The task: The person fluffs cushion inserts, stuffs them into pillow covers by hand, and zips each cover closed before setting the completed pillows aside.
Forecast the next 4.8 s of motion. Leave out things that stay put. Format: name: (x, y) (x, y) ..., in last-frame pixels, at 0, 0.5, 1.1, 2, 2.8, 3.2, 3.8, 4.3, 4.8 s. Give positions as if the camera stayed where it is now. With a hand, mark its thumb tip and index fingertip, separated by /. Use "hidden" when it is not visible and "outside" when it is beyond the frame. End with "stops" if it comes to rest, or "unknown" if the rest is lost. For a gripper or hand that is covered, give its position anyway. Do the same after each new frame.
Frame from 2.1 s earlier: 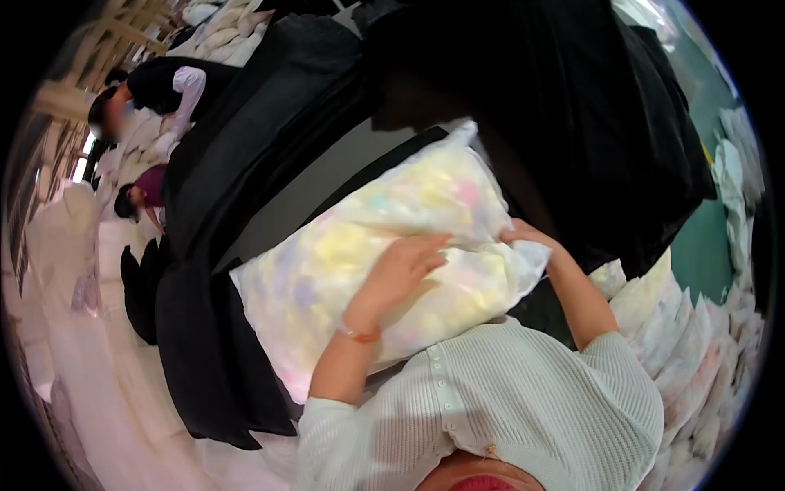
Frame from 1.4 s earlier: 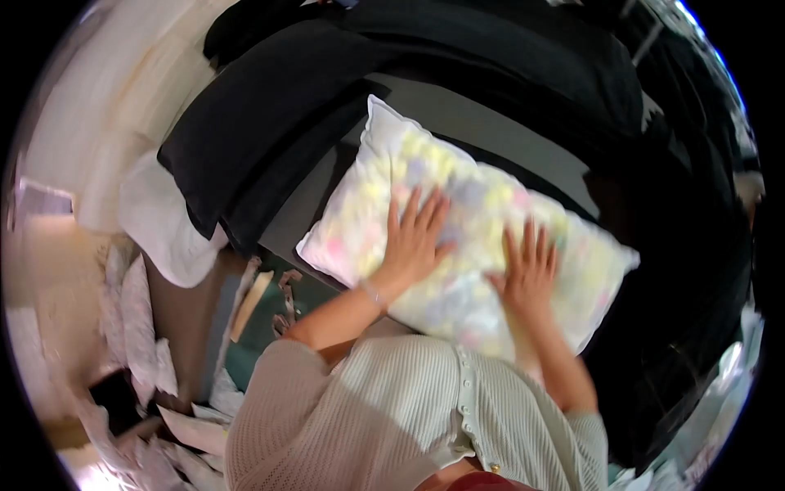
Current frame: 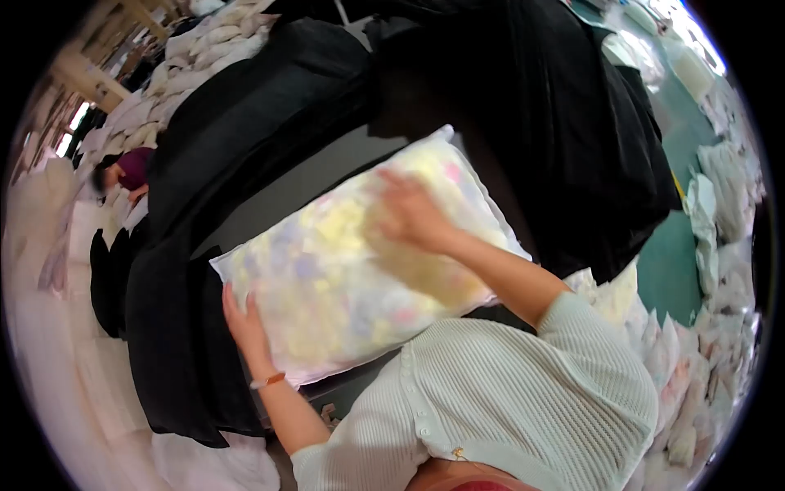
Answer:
white cushion insert with pastel foam filling: (362, 258) (347, 265) (339, 278) (391, 332) (319, 296) (320, 299) (358, 300) (359, 290) (342, 306)
black zippered pillow cover: (349, 183) (349, 183) (349, 183) (332, 298) (324, 186) (417, 210) (390, 185) (373, 185) (320, 213)
left hand: (250, 295)/(229, 284) (313, 304)/(290, 293) (365, 352)/(347, 312) (303, 231)/(308, 228) (276, 224)/(291, 199) (332, 152)/(322, 157) (396, 226)/(380, 226) (266, 222)/(265, 202) (304, 274)/(256, 260)
right hand: (378, 226)/(371, 190) (393, 229)/(378, 214) (383, 262)/(385, 245) (424, 339)/(435, 326) (364, 240)/(410, 214) (335, 256)/(348, 219) (373, 210)/(391, 182) (383, 184)/(390, 161) (302, 270)/(316, 239)

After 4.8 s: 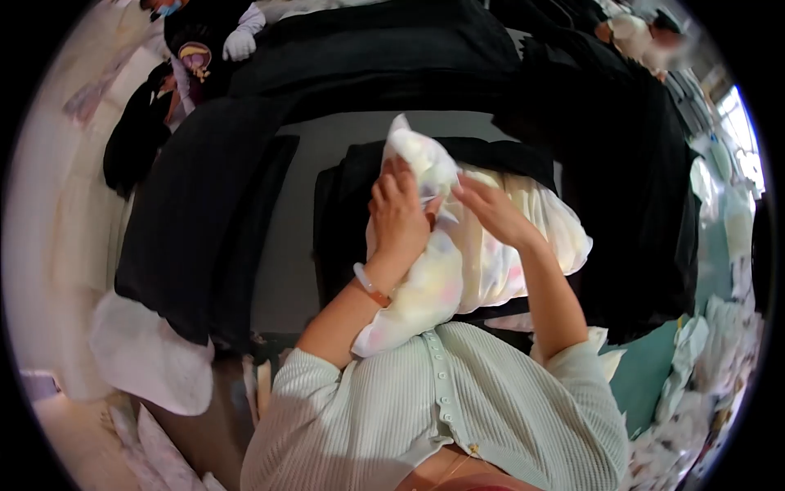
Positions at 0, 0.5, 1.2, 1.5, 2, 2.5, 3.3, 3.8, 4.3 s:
white cushion insert with pastel foam filling: (460, 245) (454, 243) (441, 256) (445, 261) (435, 250) (463, 238) (503, 224) (486, 202) (466, 183)
black zippered pillow cover: (491, 157) (365, 166) (409, 163) (398, 164) (398, 165) (440, 165) (567, 255) (513, 242) (550, 207)
left hand: (436, 199)/(400, 160) (372, 183)/(369, 169) (362, 180)/(359, 180) (372, 188)/(363, 196) (362, 208)/(351, 206) (345, 212)/(348, 204) (551, 226)/(567, 190) (541, 197)/(541, 158) (517, 197)/(528, 193)
right hand: (452, 192)/(459, 177) (424, 193)/(433, 163) (409, 217)/(408, 181) (387, 194)/(387, 186) (361, 192)/(360, 188) (577, 244)/(579, 233) (561, 260)/(558, 255) (502, 226)/(498, 221) (535, 229)/(539, 233)

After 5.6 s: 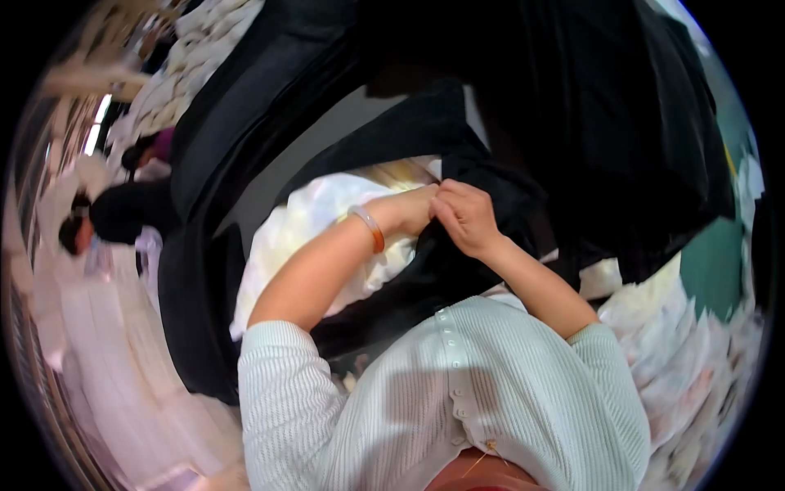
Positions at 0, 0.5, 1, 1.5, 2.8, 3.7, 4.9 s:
white cushion insert with pastel foam filling: (329, 233) (355, 248) (300, 210) (322, 202) (381, 198) (376, 179) (359, 224)
black zippered pillow cover: (448, 233) (449, 246) (361, 283) (360, 294) (293, 259) (305, 253) (317, 275)
left hand: (433, 221)/(447, 214) (387, 326)/(389, 322) (341, 265)/(320, 266) (344, 270)/(347, 264) (287, 343)/(276, 338) (267, 303)/(270, 308) (278, 259)/(275, 269)
right hand: (430, 206)/(435, 207) (432, 197)/(443, 195) (322, 233)/(305, 205) (355, 216)/(344, 197) (352, 292)/(351, 284) (358, 285)/(361, 278) (297, 249)/(281, 247)

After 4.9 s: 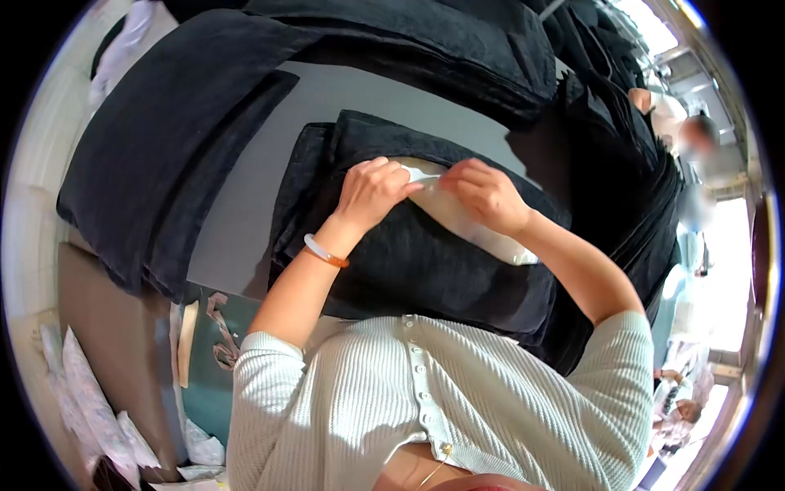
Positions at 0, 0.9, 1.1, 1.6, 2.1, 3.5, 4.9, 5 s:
white cushion insert with pastel foam filling: (460, 218) (497, 240) stops
black zippered pillow cover: (435, 233) (432, 218) (437, 218) (440, 221) (444, 221) (463, 223) (444, 229) (443, 233)
left hand: (420, 183)/(395, 184) (388, 187)/(385, 182) (348, 180)/(339, 179) (349, 184)/(338, 187) (342, 180)/(336, 182) (417, 187)/(412, 189) (384, 190)/(387, 169) (378, 190)/(381, 170)
right hand: (458, 201)/(447, 182) (410, 181)/(414, 176) (405, 183)/(414, 185) (403, 184)/(414, 182) (401, 185)/(416, 185) (449, 199)/(454, 196) (418, 191)/(423, 194) (435, 198)/(441, 203)

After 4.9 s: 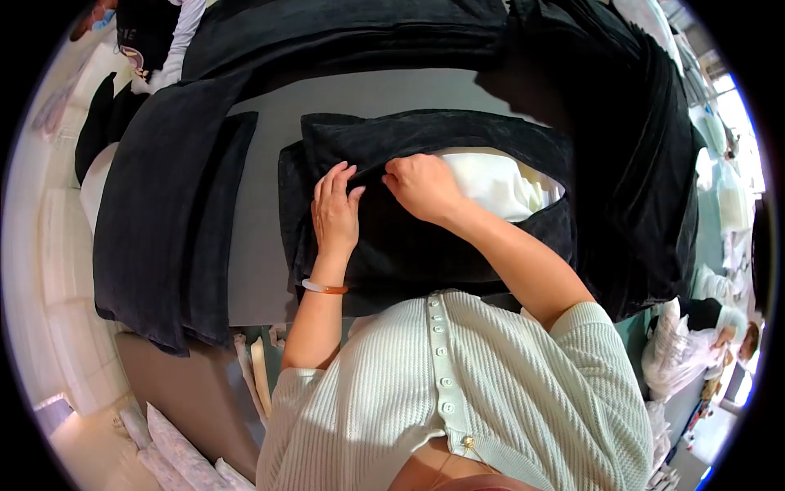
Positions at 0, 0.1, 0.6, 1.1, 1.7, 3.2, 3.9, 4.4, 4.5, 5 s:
black zippered pillow cover: (432, 203) (432, 207) (452, 196) (473, 200) (495, 202) (489, 169) (508, 191) (517, 201) (519, 195) (533, 190)
left hand: (360, 186)/(353, 166) (355, 189)/(349, 170) (371, 182)/(372, 162) (453, 172)/(452, 169) (454, 167)/(452, 170) (467, 154)/(445, 149) (509, 165)/(508, 167) (541, 187)/(540, 188) (547, 177)/(547, 178) (567, 179)/(564, 178)
right hand: (388, 176)/(396, 177) (406, 177)/(416, 178) (459, 181)/(467, 183) (480, 222)/(489, 197) (484, 190)/(492, 185) (498, 161)/(505, 157) (504, 175)/(510, 174) (531, 193)/(536, 189) (538, 187)/(543, 184) (554, 187)/(561, 183)

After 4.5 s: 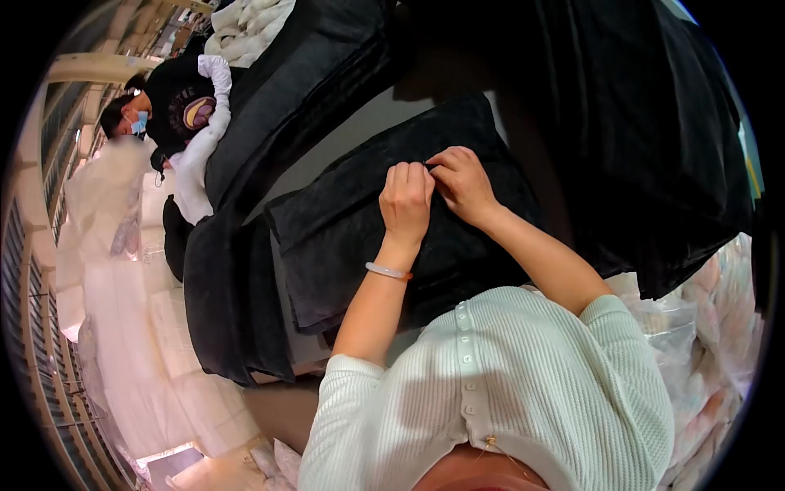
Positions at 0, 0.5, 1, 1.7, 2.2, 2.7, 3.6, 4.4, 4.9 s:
black zippered pillow cover: (399, 209) (414, 194) (426, 185) (403, 203) (407, 204) (427, 200) (419, 193) (387, 201) (379, 211)
left hand: (423, 171)/(421, 173) (458, 154)/(451, 156) (468, 143)/(461, 148) (416, 186)/(408, 172) (438, 176)/(442, 165) (454, 156)/(450, 151) (437, 160)/(432, 147) (423, 169)/(419, 166) (430, 171)/(427, 163)
right hand: (433, 182)/(434, 177) (462, 168)/(467, 159) (488, 167)/(493, 152) (435, 171)/(440, 170) (463, 159)/(467, 159) (479, 155)/(479, 156) (472, 161)/(478, 153) (461, 164)/(468, 156) (461, 170)/(467, 164)

